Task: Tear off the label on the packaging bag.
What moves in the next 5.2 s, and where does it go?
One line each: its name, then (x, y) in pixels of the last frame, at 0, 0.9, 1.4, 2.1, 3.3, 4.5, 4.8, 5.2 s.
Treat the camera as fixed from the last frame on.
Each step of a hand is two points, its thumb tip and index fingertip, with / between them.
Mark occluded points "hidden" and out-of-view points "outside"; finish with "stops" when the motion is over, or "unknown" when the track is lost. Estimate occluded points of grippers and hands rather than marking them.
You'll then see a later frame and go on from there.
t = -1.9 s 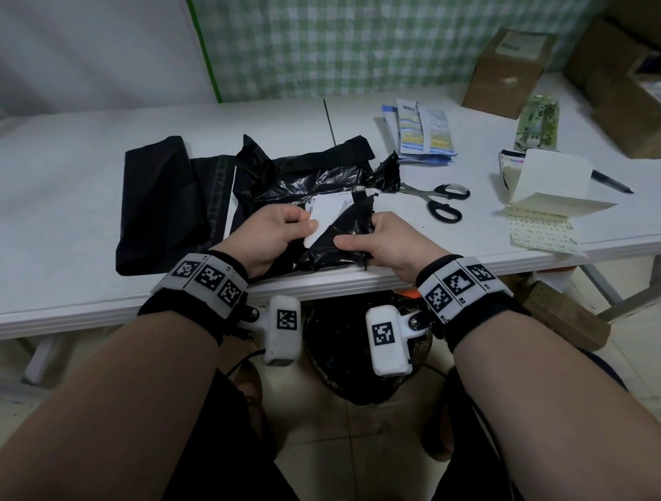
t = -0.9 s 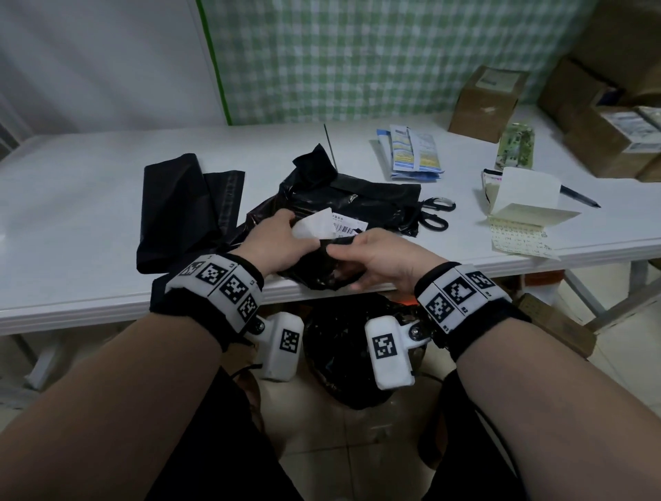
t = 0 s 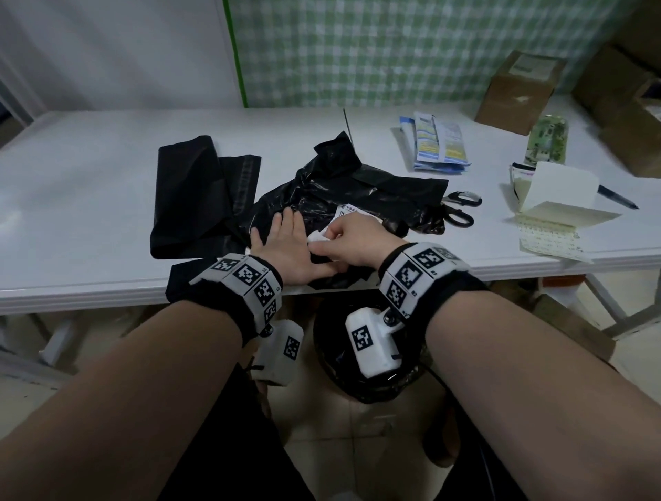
torn black plastic bag: (336, 201) (341, 203) (331, 200) (322, 202) (334, 199) (318, 198) stops
white shipping label: (336, 222) (341, 232) (314, 240) (324, 239) (330, 222) (347, 217) (357, 210) (366, 210)
left hand: (345, 269)/(296, 212) (340, 271)/(300, 212) (336, 274)/(293, 195) (346, 277)/(300, 201) (355, 275)/(313, 177) (367, 268)/(313, 201) (367, 268)/(315, 200) (367, 267)/(316, 208)
right hand: (313, 246)/(326, 250) (340, 219)/(341, 229) (303, 229)/(310, 232) (319, 228)/(321, 228) (320, 251)/(332, 240) (342, 199)/(343, 210) (339, 219)/(348, 224) (363, 215)/(362, 213)

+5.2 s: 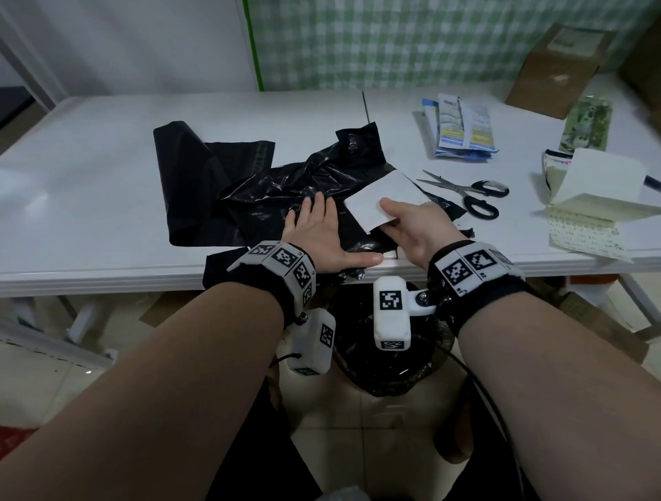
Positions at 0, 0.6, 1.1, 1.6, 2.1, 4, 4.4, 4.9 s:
torn black plastic bag: (330, 189) (353, 194) (385, 204) (364, 175) (367, 177) hidden (323, 124) (338, 107)
white shipping label: (382, 199) (435, 157) (479, 165) (514, 224) (518, 230) hidden hidden hidden
left hand: (382, 260)/(330, 197) (366, 211)/(343, 209) (395, 195)/(393, 189) (427, 211)/(422, 207) (429, 211)/(424, 209) unknown
right hand: (378, 205)/(378, 203) (420, 189)/(430, 176) (503, 146)/(502, 161) (523, 198)/(528, 210) (539, 226)/(529, 213) (454, 171)/(442, 158) (435, 173)/(424, 162) (392, 156)/(384, 152)

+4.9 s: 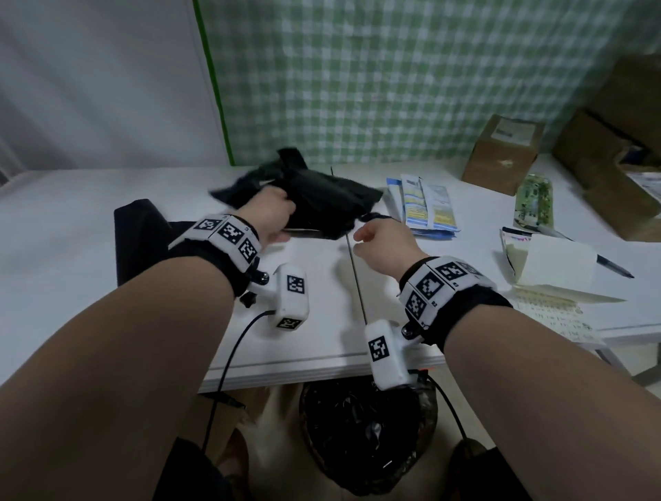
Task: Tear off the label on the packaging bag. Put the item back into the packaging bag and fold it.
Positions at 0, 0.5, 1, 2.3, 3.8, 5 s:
torn black plastic bag: (307, 196) (314, 219) stops
intact black mailer bag: (145, 236) (168, 246) (150, 199) (294, 308) (339, 292) (319, 279)
left hand: (291, 202)/(297, 193) (223, 290)/(199, 283) (190, 198)/(197, 173) (370, 333)/(358, 339) (293, 289)/(295, 288) (253, 251)/(276, 251)
right hand: (362, 241)/(353, 236) (346, 260)/(336, 264) (332, 244)/(328, 253) (377, 307)/(359, 310) (380, 266)/(370, 250) (360, 269)/(349, 277)

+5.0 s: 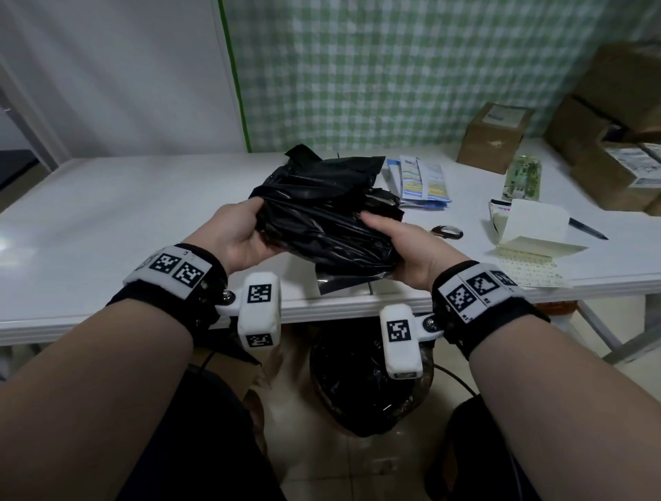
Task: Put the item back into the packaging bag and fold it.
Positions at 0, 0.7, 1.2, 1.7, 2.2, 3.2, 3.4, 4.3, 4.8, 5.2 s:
intact black mailer bag: (325, 229) (330, 250) (323, 242) (320, 240) (316, 247) (338, 251) (338, 251) (338, 251) (338, 251) (295, 235)
stack of blue, yellow and white sachets: (420, 182) (420, 182) (420, 182) (420, 182) (420, 182) (417, 178) (414, 178) (433, 140) (396, 149) (364, 215)
left hand: (272, 204)/(291, 204) (276, 243)/(290, 219) (267, 233)/(271, 208) (288, 251)/(283, 220) (302, 220)/(305, 220) (398, 161)/(393, 168) (404, 170)/(410, 177) (428, 145)/(433, 142) (387, 143)/(396, 154) (291, 209)/(295, 214)
right hand: (359, 216)/(350, 227) (391, 217)/(385, 201) (357, 230)/(351, 225) (353, 251)/(353, 210) (380, 216)/(379, 216) (418, 174)/(432, 181) (406, 174)/(424, 183) (425, 161)/(421, 147) (397, 162)/(393, 156) (376, 223)/(366, 212)

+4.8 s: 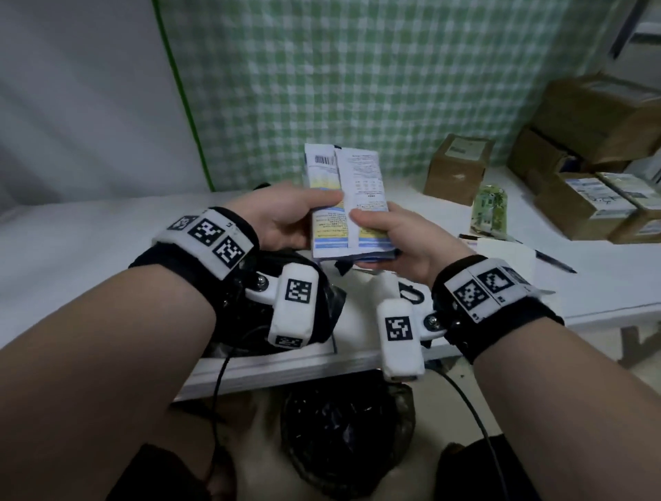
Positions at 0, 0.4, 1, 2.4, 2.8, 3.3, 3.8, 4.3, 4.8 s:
intact black mailer bag: (271, 305) (248, 293) (261, 297) (262, 285) (273, 285) (273, 275) (271, 281) (259, 293) (260, 261)
stack of blue, yellow and white sachets: (348, 202) (318, 274) (297, 326) (282, 311) (266, 338) (272, 302) (288, 293) (253, 281) (279, 272)
left hand: (339, 196)/(349, 206) (240, 269)/(244, 274) (245, 308)/(256, 260) (234, 318)/(265, 287) (241, 320)/(268, 291) (219, 320)/(223, 308) (256, 328)/(254, 310) (216, 284)/(222, 276) (198, 240)/(197, 240)
right hand: (350, 216)/(346, 208) (330, 283)/(319, 271) (303, 338)/(294, 306) (288, 290)/(293, 297) (262, 325)/(268, 332) (288, 294)/(287, 295) (286, 280)/(280, 276) (270, 276)/(272, 278) (314, 259)/(312, 260)

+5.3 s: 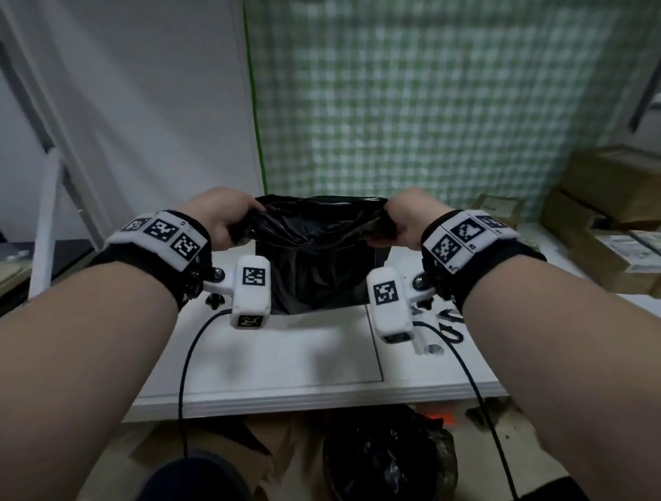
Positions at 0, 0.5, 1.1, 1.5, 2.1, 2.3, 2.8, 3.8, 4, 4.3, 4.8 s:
intact black mailer bag: (320, 251) (322, 292) (324, 342) (324, 370) (325, 347) (324, 329) (324, 332) (331, 347) (331, 324) (323, 268) (315, 259)
left hand: (263, 213)/(261, 210) (266, 292)/(273, 287) (262, 385)/(270, 364) (248, 423)/(286, 385) (275, 369)/(287, 334) (282, 347)/(289, 315) (248, 357)/(274, 335) (259, 390)/(262, 384) (259, 318)/(263, 319) (238, 226)/(241, 226) (230, 158)/(230, 160)
right hand: (382, 214)/(375, 213) (372, 284)/(376, 279) (393, 366)/(406, 362) (382, 413)/(378, 381) (368, 363)/(363, 314) (369, 337)/(361, 297) (375, 358)/(383, 337) (420, 324)/(401, 332) (409, 312)/(396, 302) (410, 227)/(408, 235) (405, 157)/(402, 170)

